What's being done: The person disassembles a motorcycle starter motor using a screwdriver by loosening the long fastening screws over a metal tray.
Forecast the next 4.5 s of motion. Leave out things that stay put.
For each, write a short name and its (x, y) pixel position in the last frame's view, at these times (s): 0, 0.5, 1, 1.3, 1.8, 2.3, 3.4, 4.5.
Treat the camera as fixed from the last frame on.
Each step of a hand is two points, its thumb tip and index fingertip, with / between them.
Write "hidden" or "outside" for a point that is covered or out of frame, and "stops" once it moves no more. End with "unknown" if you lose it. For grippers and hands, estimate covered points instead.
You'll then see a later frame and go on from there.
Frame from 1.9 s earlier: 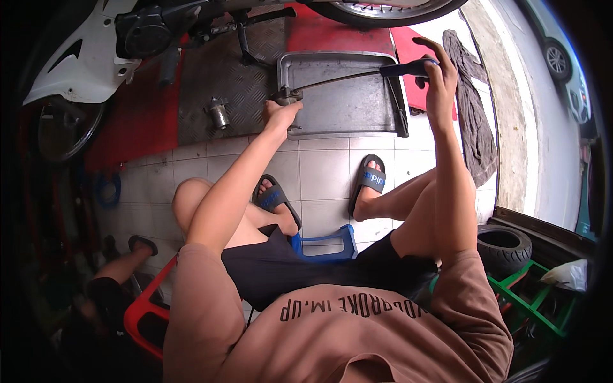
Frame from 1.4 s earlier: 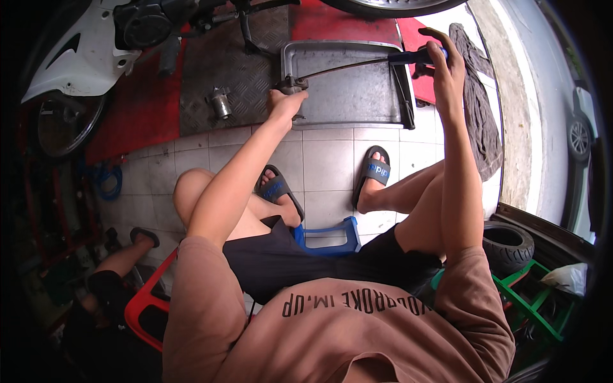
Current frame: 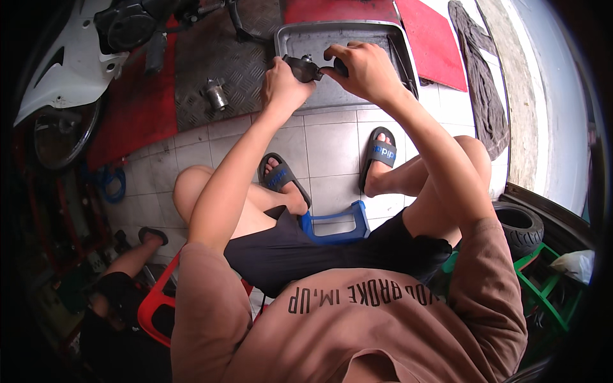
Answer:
blue-handled long screwdriver: (339, 66) (324, 75) (324, 86) (316, 97) (308, 100) (362, 53) (328, 57) (348, 48)
dark metal starter motor: (301, 69) (297, 69) (279, 66) (277, 65) (273, 62) (260, 53) (260, 63) (262, 61)
left hand: (311, 83)/(284, 67) (311, 84)/(283, 71) (290, 80)/(260, 67) (288, 79)/(257, 66) (285, 76)/(254, 65) (277, 51)/(266, 52) (278, 57)/(269, 59) (278, 51)/(268, 47)
right hand: (329, 68)/(333, 55) (318, 74)/(319, 68) (322, 88)/(324, 83) (317, 98)/(318, 93) (312, 100)/(310, 95) (359, 29)/(365, 29) (333, 44)/(336, 39) (368, 25)/(370, 24)

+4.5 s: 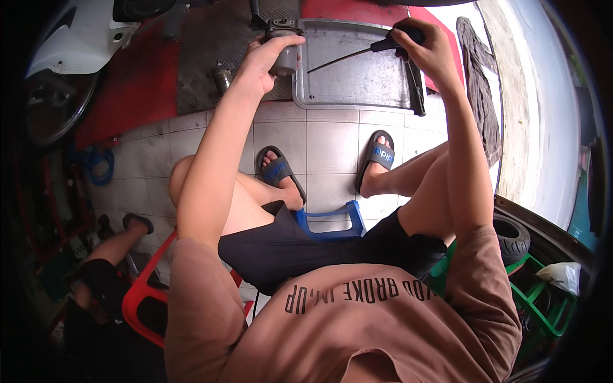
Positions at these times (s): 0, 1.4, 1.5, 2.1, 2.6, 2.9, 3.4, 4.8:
blue-handled long screwdriver: (371, 49) (353, 83) (352, 84) (343, 86) (334, 90) (334, 90) (333, 92) (371, 82)
dark metal starter motor: (283, 49) (257, 32) (257, 32) (261, 32) (264, 34) (265, 34) (270, 36) (286, 49)
left hand: (302, 41)/(289, 36) (223, 12)/(273, 4) (221, 13)/(272, 2) (228, 9)/(270, 5) (235, 9)/(268, 12) (235, 10)/(270, 14) (241, 10)/(274, 17) (259, 29)/(282, 35)
right hand: (394, 31)/(394, 30) (374, 115)/(372, 122) (373, 115)/(371, 122) (368, 120)/(363, 126) (361, 123)/(359, 130) (359, 123)/(357, 130) (356, 126)/(355, 133) (424, 105)/(425, 84)

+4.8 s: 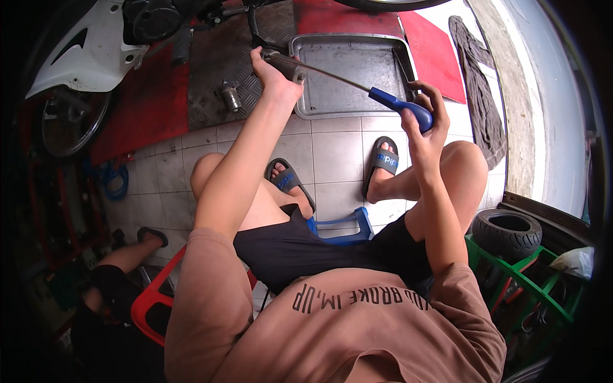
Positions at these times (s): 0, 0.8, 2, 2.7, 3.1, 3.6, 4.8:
blue-handled long screwdriver: (359, 86) (351, 90) (331, 102) (330, 101) (332, 101) (338, 97) (331, 99)
dark metal starter motor: (284, 65) (282, 66) (274, 63) stops
left hand: (258, 48)/(280, 52) (255, 46)/(278, 51) (253, 41)/(271, 51) stops
right hand: (410, 102)/(410, 82) (414, 103)/(413, 82) (359, 122)/(354, 137) (360, 119)/(355, 129) (368, 118)/(359, 122) (397, 107)/(368, 109) (362, 125)/(358, 130)

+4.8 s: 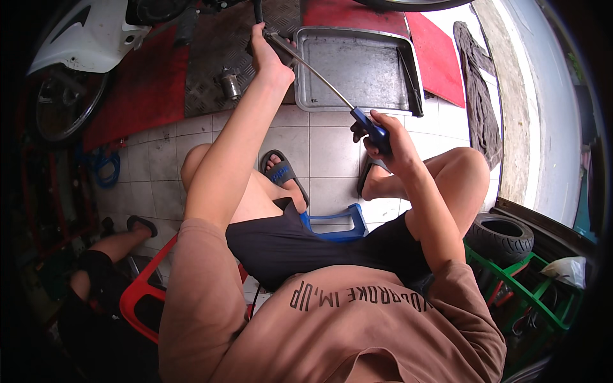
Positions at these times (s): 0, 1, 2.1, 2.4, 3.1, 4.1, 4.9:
blue-handled long screwdriver: (336, 91) (336, 147) (325, 149) (322, 149) stops
dark metal starter motor: (278, 50) (314, 85) (300, 90) (298, 92) (300, 93) (295, 90) (294, 89)
left hand: (259, 23)/(277, 35) (318, 55)/(318, 69) (306, 63)/(300, 77) (306, 64)/(302, 78) stops
right hand: (366, 119)/(362, 124) (348, 170)/(334, 179) (334, 169)/(323, 174) (333, 168)/(321, 174) (326, 171)/(320, 175) (328, 169)/(321, 168) (331, 170)/(316, 176)

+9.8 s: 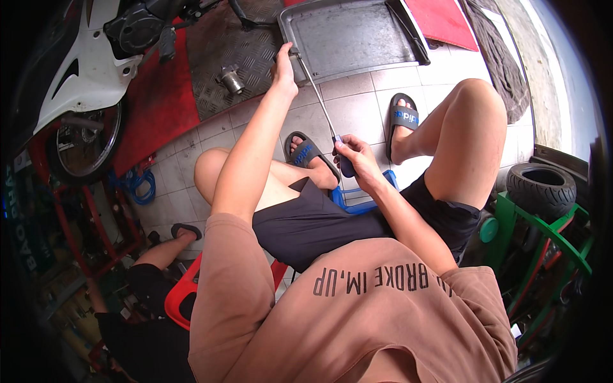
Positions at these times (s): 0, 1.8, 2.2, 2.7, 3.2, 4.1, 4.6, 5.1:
blue-handled long screwdriver: (327, 116) (328, 120) (337, 124) (338, 124) (339, 125) (335, 99) (332, 101) (332, 105)
dark metal starter motor: (292, 66) (294, 70) (295, 71) (298, 72) (295, 72) (273, 53) stops
left hand: (290, 44)/(295, 53) (288, 46)/(295, 53) (297, 47)/(298, 55) (310, 63)/(292, 65) (313, 66)/(287, 67) (258, 27)/(276, 33) (266, 26)/(277, 35) (273, 27)/(278, 34)
right hand: (338, 141)/(336, 144) (342, 141)/(334, 151) (346, 141)/(337, 150) (347, 141)/(338, 150) (349, 142)/(339, 150) (353, 134)/(346, 133) (352, 135)/(344, 135) (359, 135)/(345, 145)

